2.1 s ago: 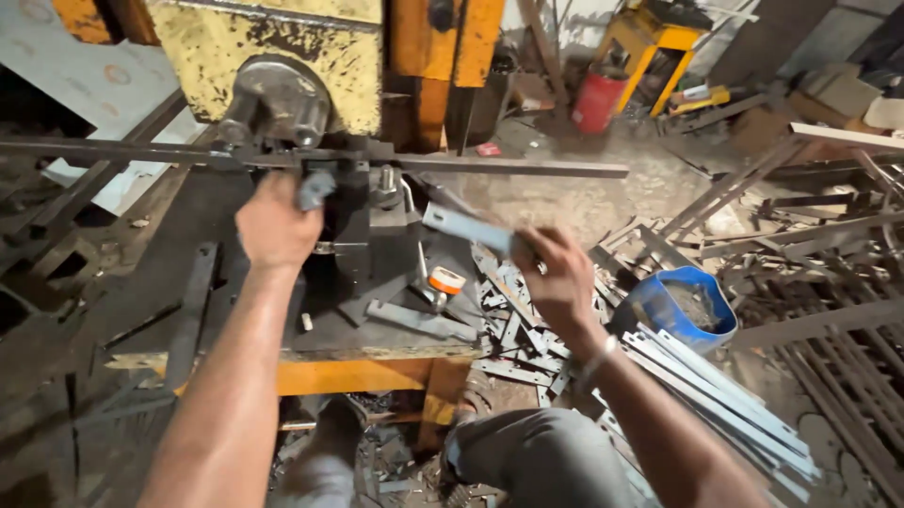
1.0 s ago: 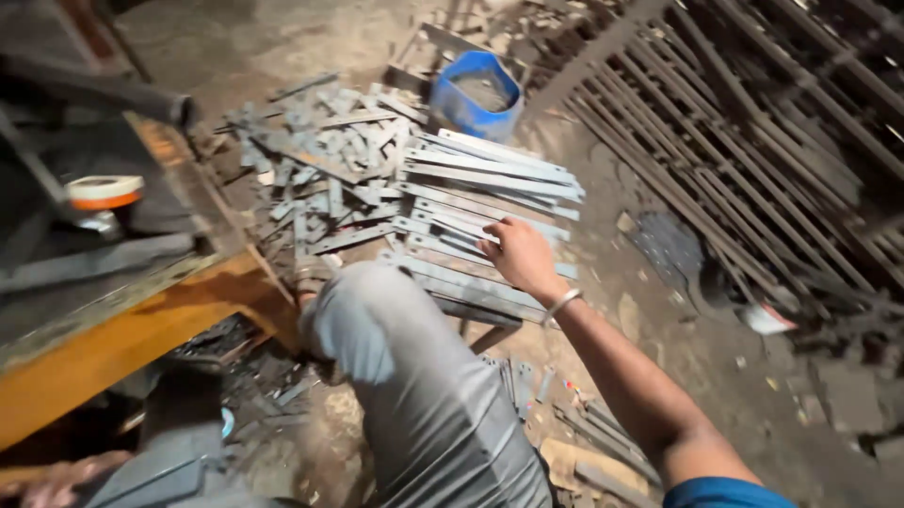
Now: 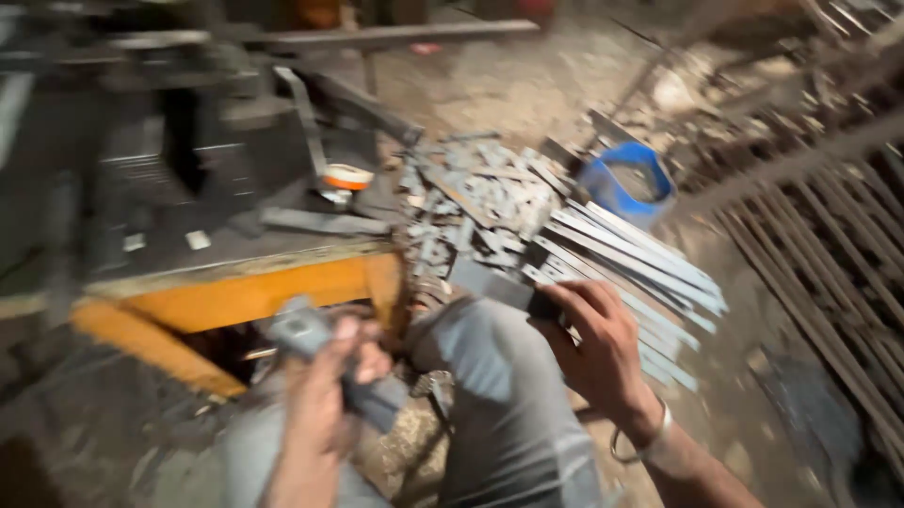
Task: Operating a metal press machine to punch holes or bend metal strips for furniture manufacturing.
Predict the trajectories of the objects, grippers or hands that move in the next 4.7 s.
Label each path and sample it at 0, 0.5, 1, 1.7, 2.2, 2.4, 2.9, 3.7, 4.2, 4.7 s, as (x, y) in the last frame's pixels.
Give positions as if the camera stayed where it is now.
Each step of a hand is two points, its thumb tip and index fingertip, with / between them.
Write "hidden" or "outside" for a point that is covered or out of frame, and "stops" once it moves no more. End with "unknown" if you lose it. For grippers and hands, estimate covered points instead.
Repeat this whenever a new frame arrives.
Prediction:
bunch of short metal strips: (336, 364) (343, 391) (320, 379) (180, 116) (193, 124) stops
short grey metal strip: (508, 292) (414, 348) (394, 341) (357, 74) (291, 57) (268, 56) (254, 55) stops
left hand: (347, 330)/(358, 329) (327, 353)/(350, 343) (315, 346)/(346, 324) (225, 137)/(206, 99) (230, 141)/(214, 105) (233, 141)/(214, 102) (235, 141)/(209, 109) (230, 139)/(201, 106) stops
right hand: (534, 321)/(543, 288) (450, 362)/(452, 323) (428, 356)/(425, 318) (378, 99)/(377, 81) (310, 69)/(317, 47) (288, 60)/(286, 46) (269, 57)/(268, 30) (279, 57)/(282, 48) (278, 56)/(278, 48) (274, 57)/(280, 38)

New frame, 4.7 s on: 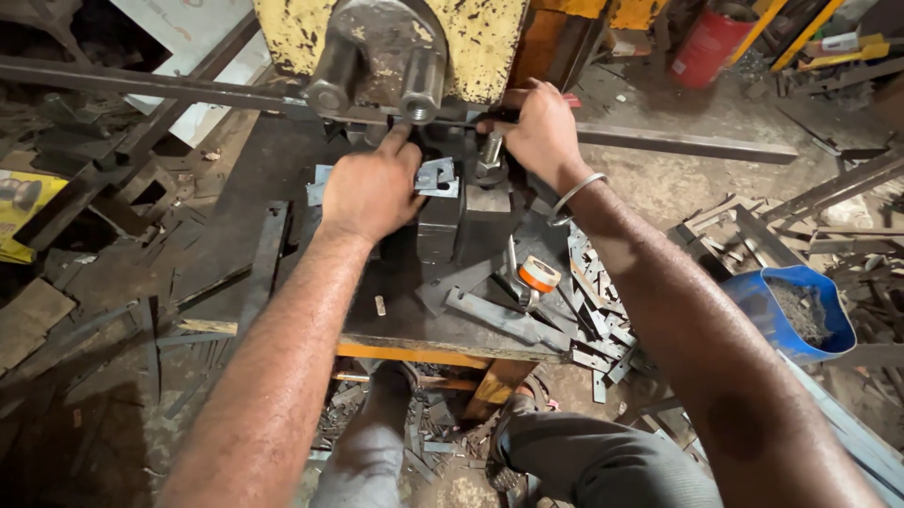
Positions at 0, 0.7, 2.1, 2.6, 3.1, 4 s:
bunch of short metal strips: (387, 181) (384, 187) (378, 174) (378, 176) (372, 175) (507, 506)
short grey metal strip: (458, 121) (453, 122) (455, 116) (454, 116) (561, 163) (527, 465)
left hand: (420, 199)/(406, 164) (417, 200)/(406, 171) (415, 189)/(398, 163) (412, 187)/(396, 165) (407, 183)/(390, 161) (422, 450)/(485, 409)
right hand: (482, 126)/(493, 107) (480, 129)/(488, 115) (470, 122)/(488, 106) (472, 125)/(485, 103) (591, 187)/(600, 177) outside/(586, 477)

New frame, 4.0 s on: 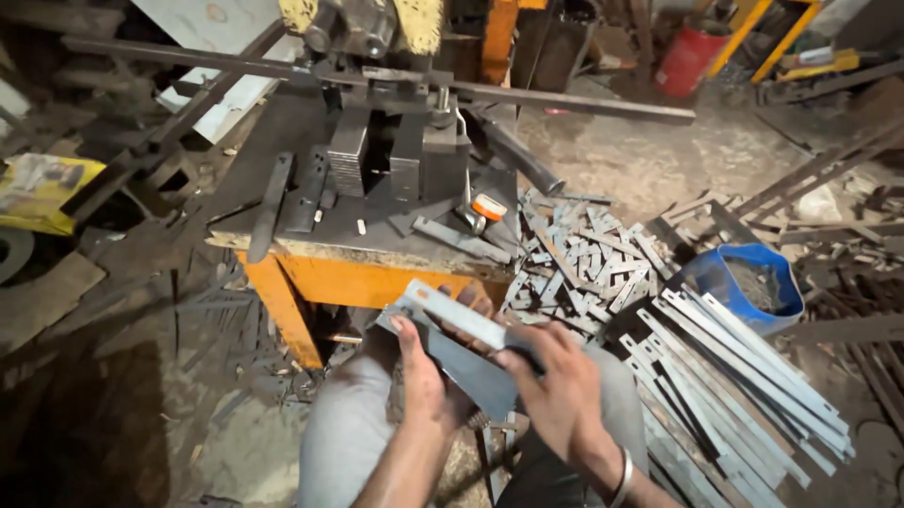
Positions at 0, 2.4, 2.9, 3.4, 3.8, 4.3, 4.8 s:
short grey metal strip: hidden (695, 384) (695, 384) (691, 386) (693, 393) (540, 289) (522, 292)
short grey metal strip: hidden hidden hidden hidden hidden (532, 320) (463, 320)
right hand: (503, 354)/(514, 329) outside (736, 456)/(738, 450) (708, 417)/(726, 419) (711, 395)/(710, 400) (574, 341)/(583, 318) (551, 318)/(562, 289)

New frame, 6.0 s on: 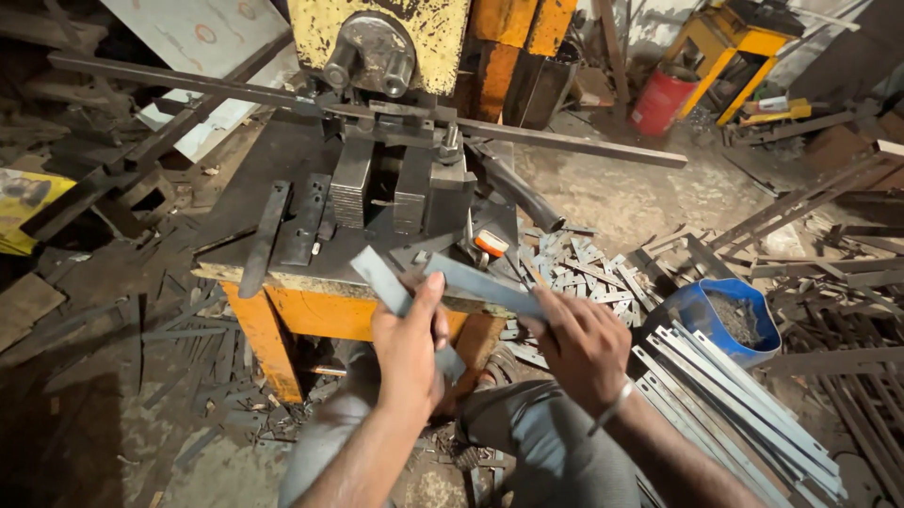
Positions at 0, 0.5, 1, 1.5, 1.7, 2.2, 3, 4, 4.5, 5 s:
short grey metal strip: (489, 288) (520, 152) (451, 139) (443, 140) (445, 140) (446, 139) (447, 141) (474, 141) (525, 273) (432, 337)
short grey metal strip: (408, 313) (384, 166) (392, 176) (392, 176) (392, 176) (392, 175) (394, 180) (393, 174) (386, 156) (464, 324)
left hand: (437, 283)/(436, 286) (397, 171)/(415, 155) (402, 184)/(409, 168) (403, 184)/(401, 168) (401, 184)/(399, 167) (400, 181)/(398, 167) (403, 190)/(407, 171) (402, 181)/(399, 167) (394, 167)/(396, 153) (406, 309)/(446, 289)
right hand: (526, 317)/(540, 288) (538, 159)/(542, 145) (478, 145)/(495, 133) (470, 140)/(478, 124) (469, 142)/(485, 125) (465, 139)/(480, 126) (467, 141)/(478, 125) (489, 148)/(493, 133) (555, 306)/(560, 289) (468, 348)/(474, 320)

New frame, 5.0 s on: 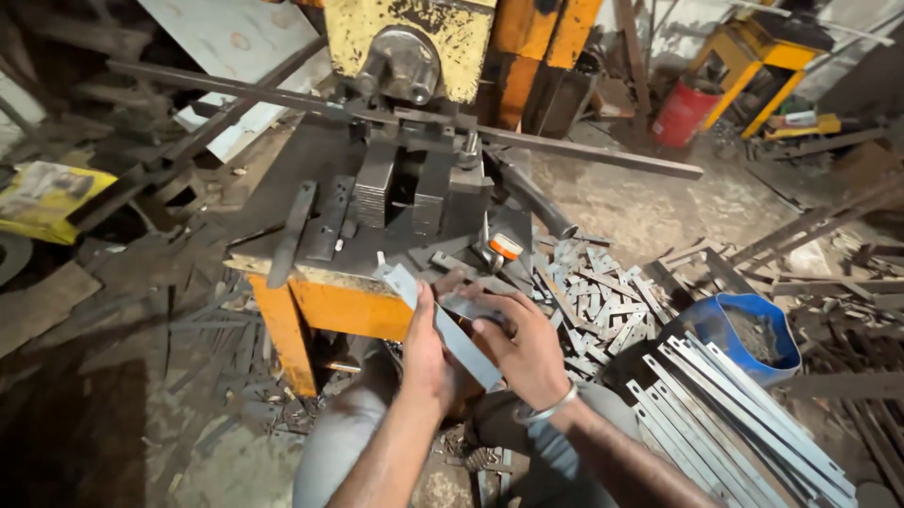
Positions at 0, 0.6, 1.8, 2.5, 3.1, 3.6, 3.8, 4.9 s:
short grey metal strip: (444, 326) (437, 284) (444, 300) (409, 205) (420, 170) stops
short grey metal strip: (473, 308) (478, 320) (494, 314) (530, 157) (462, 136) stops
left hand: (419, 291)/(457, 274) (457, 297)/(479, 280) (467, 302)/(477, 301) (412, 202)/(415, 181) (416, 176)/(428, 150) (414, 178)/(422, 153) stops
right hand: (476, 330)/(483, 304) (493, 369)/(497, 347) (525, 346)/(538, 313) (551, 170)/(559, 151) (489, 143)/(504, 132) (478, 140)/(483, 128) (481, 141)/(489, 132) (481, 141)/(496, 133)

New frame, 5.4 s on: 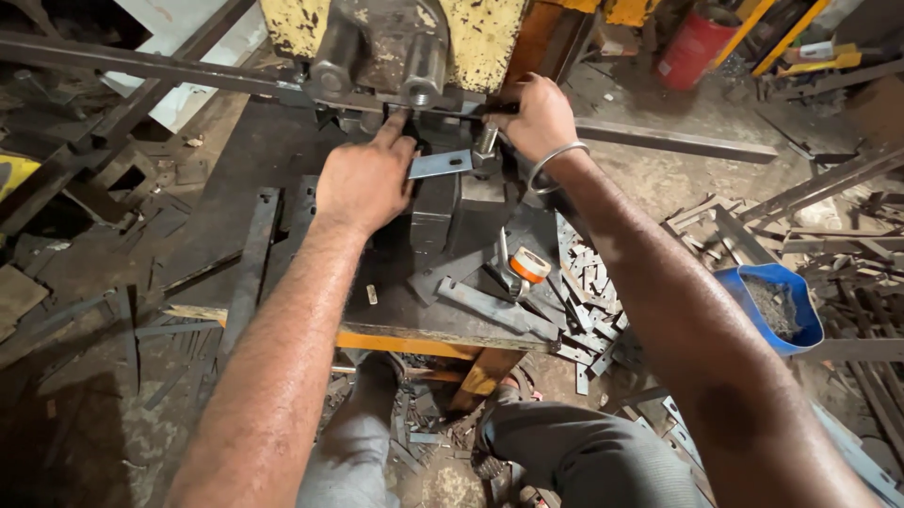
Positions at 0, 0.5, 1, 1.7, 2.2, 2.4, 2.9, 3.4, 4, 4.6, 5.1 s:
short grey metal strip: (411, 168) (406, 169) (407, 165) (403, 159) (365, 163) (280, 271) (369, 396) outside outside outside outside
short grey metal strip: (452, 111) (449, 111) (448, 108) (452, 103) (559, 165) (602, 287) (610, 427) outside outside outside outside
left hand: (405, 175)/(403, 152) (410, 164)/(397, 158) (416, 157)/(397, 158) (410, 158)/(393, 153) (366, 143)/(354, 152) (289, 221)/(288, 213) (359, 355)/(403, 337) (499, 494)/(515, 444) (568, 479)/(575, 495) (554, 437)/(551, 411) unknown
right hand: (486, 119)/(497, 101) (484, 119)/(490, 99) (480, 116)/(483, 103) (485, 114)/(491, 88) (599, 194)/(605, 181) (646, 329)/(655, 299) (667, 476)/(695, 448) outside outside outside outside

